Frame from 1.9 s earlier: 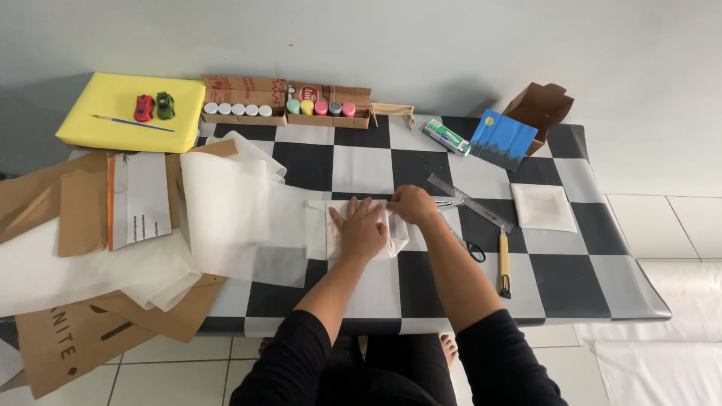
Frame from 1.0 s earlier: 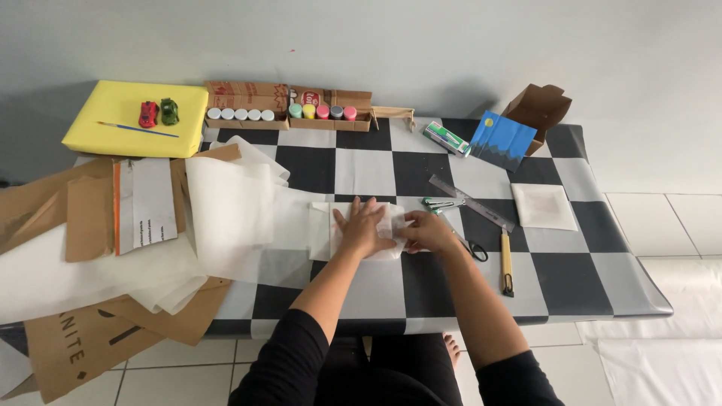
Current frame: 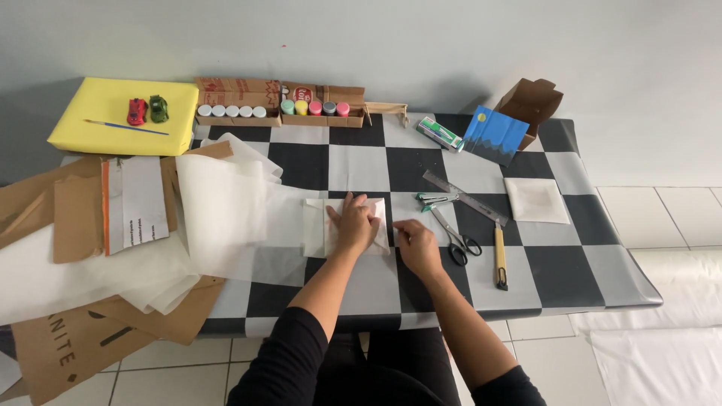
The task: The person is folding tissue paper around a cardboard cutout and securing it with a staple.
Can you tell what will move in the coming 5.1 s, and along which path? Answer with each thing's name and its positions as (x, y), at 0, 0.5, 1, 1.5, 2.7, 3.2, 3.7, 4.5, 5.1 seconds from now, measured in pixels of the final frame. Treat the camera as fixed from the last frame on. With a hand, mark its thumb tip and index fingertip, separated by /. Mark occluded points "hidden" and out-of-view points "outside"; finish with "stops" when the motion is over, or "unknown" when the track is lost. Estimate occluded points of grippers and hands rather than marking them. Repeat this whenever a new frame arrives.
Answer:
left hand: (376, 221)/(374, 222) (375, 224)/(375, 203) (373, 223)/(380, 211) (382, 243)/(380, 217) (355, 255)/(363, 237) (348, 258)/(348, 253) (345, 256)/(343, 253) (353, 257)/(353, 266) (396, 298)/(383, 275)
right hand: (403, 231)/(395, 226) (382, 226)/(378, 204) (382, 258)/(376, 238) (381, 273)/(379, 254) (392, 240)/(398, 234) (385, 247)/(382, 239) (384, 246)/(386, 242) (382, 244)/(381, 239) (375, 236)/(379, 242)

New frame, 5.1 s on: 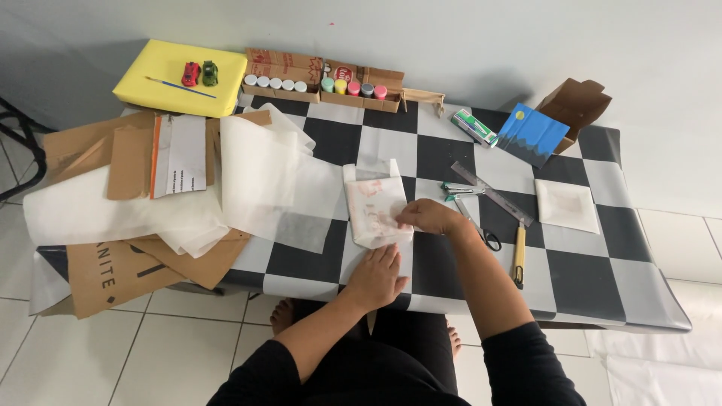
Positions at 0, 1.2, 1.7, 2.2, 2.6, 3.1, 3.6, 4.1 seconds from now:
left hand: (409, 279)/(399, 257) (349, 254)/(358, 250) (361, 232)/(373, 231) (356, 238)/(357, 235) (353, 238)/(353, 239) (355, 239)/(355, 237) (360, 257)/(361, 248) (378, 275)/(368, 253)
right hand: (396, 216)/(399, 223) (415, 239)/(403, 230) (414, 241)/(405, 236) (377, 254)/(376, 247) (367, 260)/(367, 253) (377, 242)/(375, 242) (379, 242)/(369, 228) (377, 240)/(374, 225)

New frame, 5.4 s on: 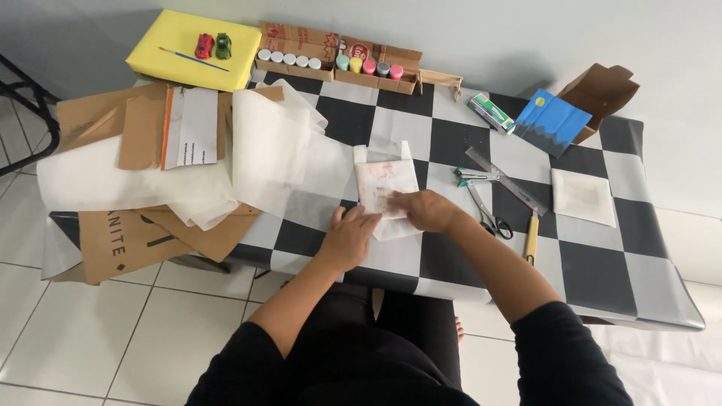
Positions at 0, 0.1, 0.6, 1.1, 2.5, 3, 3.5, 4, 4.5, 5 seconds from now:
left hand: (366, 232)/(381, 217) (366, 227)/(380, 219) (380, 221)/(379, 224) (401, 213)/(399, 216) (402, 218)/(405, 218) (401, 219)/(406, 218) (399, 220)/(403, 220) (374, 214)/(386, 216) (378, 223)/(379, 218) (370, 212)/(386, 195)
right hand: (411, 213)/(391, 205) (412, 209)/(396, 204) (425, 224)/(419, 215) (427, 226)/(419, 217) (418, 227)/(422, 222) (414, 244)/(416, 223) (425, 235)/(421, 221) (422, 226)/(425, 225) (425, 214)/(426, 215) (421, 212)/(424, 212)

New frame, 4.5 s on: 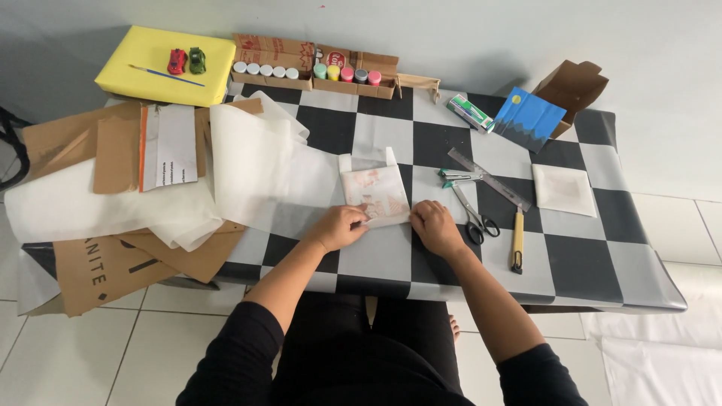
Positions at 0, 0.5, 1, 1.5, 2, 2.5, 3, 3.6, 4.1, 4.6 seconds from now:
left hand: (367, 230)/(368, 224) (359, 219)/(373, 201) (359, 217)/(369, 196) (374, 222)/(377, 204) (376, 218)/(390, 209) (380, 210)/(386, 210) (379, 212)/(384, 211) (382, 213)/(383, 213) (357, 197)/(366, 192) (361, 236)/(361, 228)
right hand: (413, 218)/(415, 218) (409, 216)/(412, 215) (407, 216)/(411, 215) (406, 229)/(408, 223) (407, 226)/(409, 223) (407, 222)/(411, 223) (408, 219)/(408, 218) (406, 219)/(402, 205) (403, 220)/(399, 213) (403, 217)/(399, 211)

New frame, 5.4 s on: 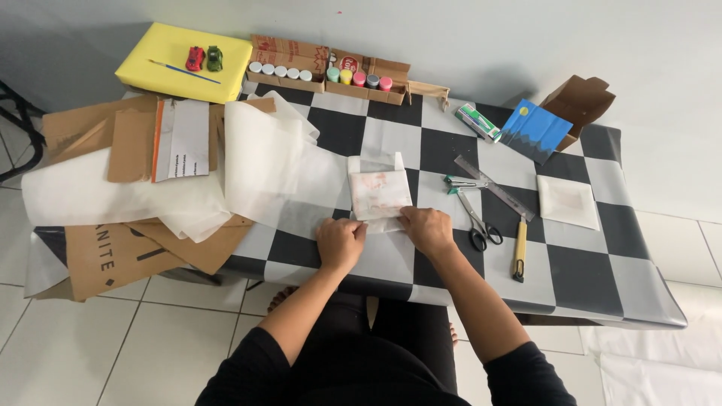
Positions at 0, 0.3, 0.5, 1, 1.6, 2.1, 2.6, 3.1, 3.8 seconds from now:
left hand: (361, 226)/(359, 233) (357, 225)/(357, 234) (356, 225)/(354, 231) (359, 231)/(353, 227) (359, 226)/(354, 228) (366, 225)/(370, 223) (363, 225)/(362, 235) (369, 227)/(364, 236) (369, 224)/(368, 231)
right hand: (407, 221)/(405, 215) (408, 220)/(404, 214) (408, 220)/(404, 214) (402, 226)/(404, 218) (403, 225)/(407, 222) (403, 230)/(405, 227) (416, 231)/(421, 216) (408, 230)/(407, 226) (408, 220)/(405, 220)

